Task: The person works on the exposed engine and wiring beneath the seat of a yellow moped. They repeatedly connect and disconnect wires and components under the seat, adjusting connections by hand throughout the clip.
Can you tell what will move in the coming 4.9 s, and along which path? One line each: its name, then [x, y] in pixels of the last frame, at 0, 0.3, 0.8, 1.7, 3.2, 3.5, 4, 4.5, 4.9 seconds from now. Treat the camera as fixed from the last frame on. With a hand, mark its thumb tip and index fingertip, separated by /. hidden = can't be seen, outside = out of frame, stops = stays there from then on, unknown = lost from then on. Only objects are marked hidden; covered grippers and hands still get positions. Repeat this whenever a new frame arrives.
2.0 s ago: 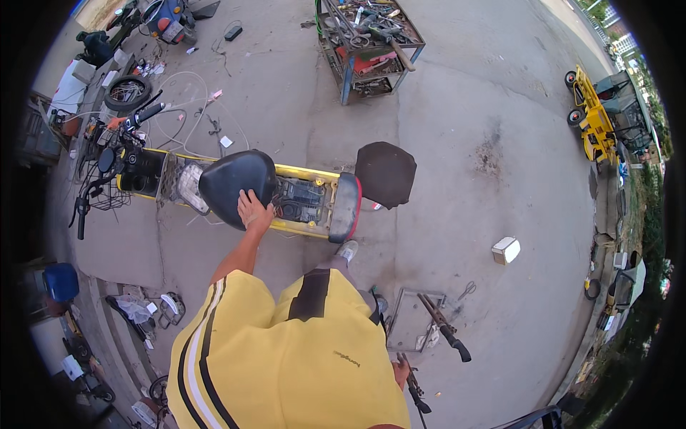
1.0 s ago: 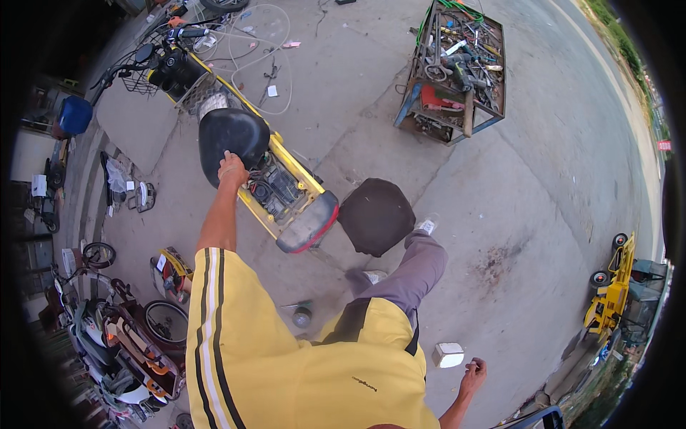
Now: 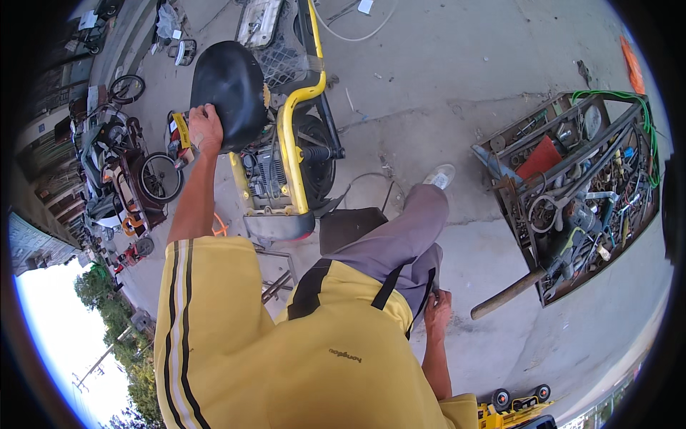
left hand: [208, 102]/[206, 109] [201, 99]/[200, 104] [207, 88]/[212, 94] [209, 99]/[219, 100] [241, 134]/[250, 140] [240, 137]/[248, 140] [247, 136]/[254, 141] [260, 143]/[260, 144] [270, 157]/[266, 147]
right hand: [433, 294]/[434, 290] [438, 234]/[440, 229] [454, 239]/[454, 234] [288, 174]/[283, 159] [290, 174]/[290, 166] stops

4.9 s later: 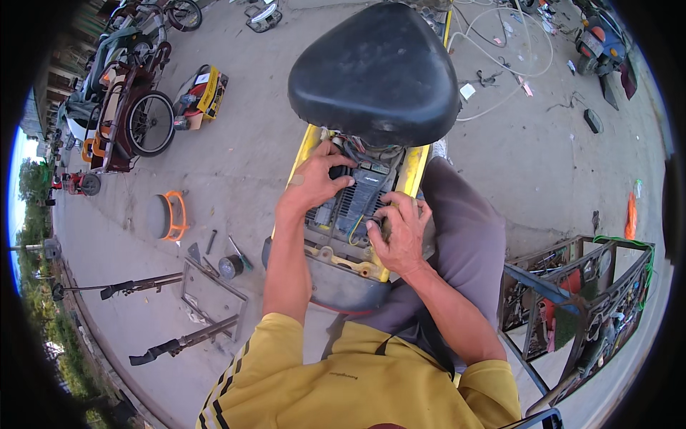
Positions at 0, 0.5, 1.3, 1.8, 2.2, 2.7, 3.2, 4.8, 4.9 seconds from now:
right hand: [372, 225]/[381, 216] [369, 225]/[378, 217] [369, 226]/[377, 219] [374, 223]/[378, 213] [376, 229]/[363, 212] [380, 222]/[371, 212] [385, 224]/[385, 214] [379, 211]/[376, 202] [379, 211]/[376, 202]

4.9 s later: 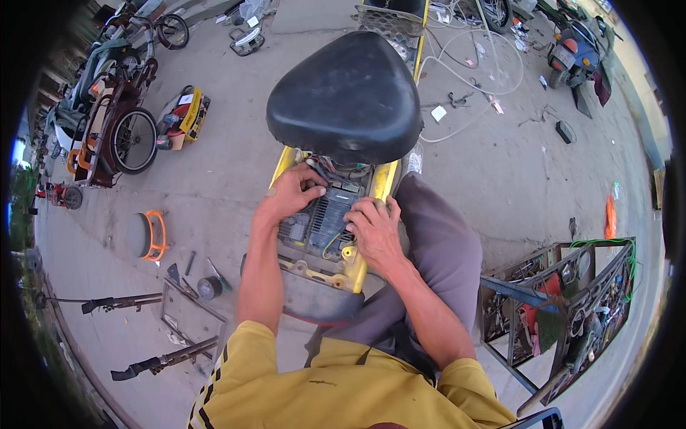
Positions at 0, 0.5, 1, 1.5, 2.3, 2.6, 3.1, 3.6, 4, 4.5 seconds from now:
left hand: [322, 193]/[321, 185] [318, 171]/[317, 162] [319, 187]/[317, 186] [321, 186]/[317, 184] [327, 191]/[321, 187] [325, 181]/[328, 175] [336, 180]/[338, 174] [333, 179]/[339, 171] [328, 169]/[333, 170] [329, 171]/[331, 171]
right hand: [351, 227]/[348, 218] [365, 211]/[360, 186] [349, 192]/[345, 175] [342, 176]/[344, 171] [346, 175]/[346, 161] [345, 174]/[345, 162] [347, 176]/[345, 163] [347, 169]/[350, 161] [355, 176]/[355, 167] [355, 189]/[354, 182]

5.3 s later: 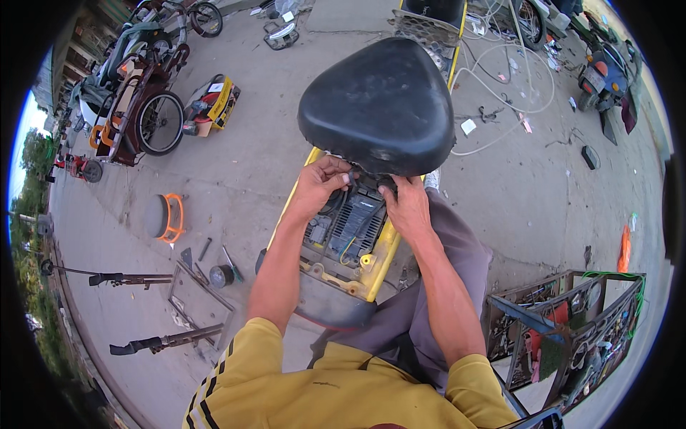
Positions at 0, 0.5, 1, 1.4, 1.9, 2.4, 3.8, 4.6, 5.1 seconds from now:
left hand: [351, 175]/[349, 167] [351, 180]/[350, 175] [348, 189]/[352, 181] [348, 186]/[348, 174] [347, 179]/[349, 173] [344, 175]/[347, 168] [356, 180]/[355, 174] stops
right hand: [381, 189]/[388, 172] [377, 192]/[380, 181] [400, 198]/[393, 189] [401, 197]/[396, 196] [386, 198]/[384, 190] [375, 190]/[380, 185] [372, 193]/[376, 188] [375, 195]/[376, 188] [392, 198]/[392, 193]

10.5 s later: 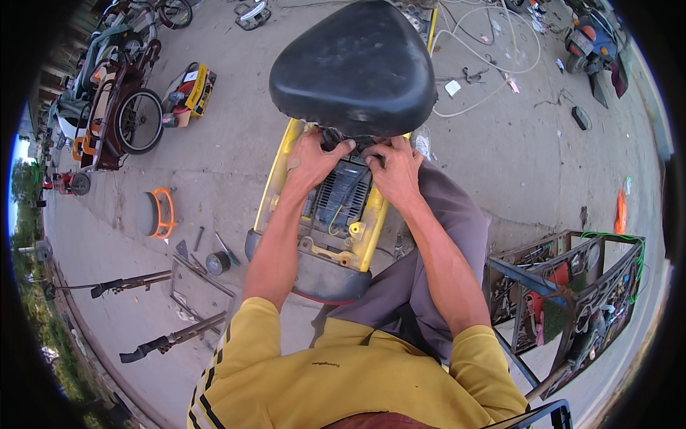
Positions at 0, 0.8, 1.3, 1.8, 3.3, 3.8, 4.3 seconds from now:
left hand: [348, 144]/[332, 142] [337, 159]/[336, 150] [335, 163]/[339, 154] [337, 159]/[338, 150] [349, 145]/[335, 141] stops

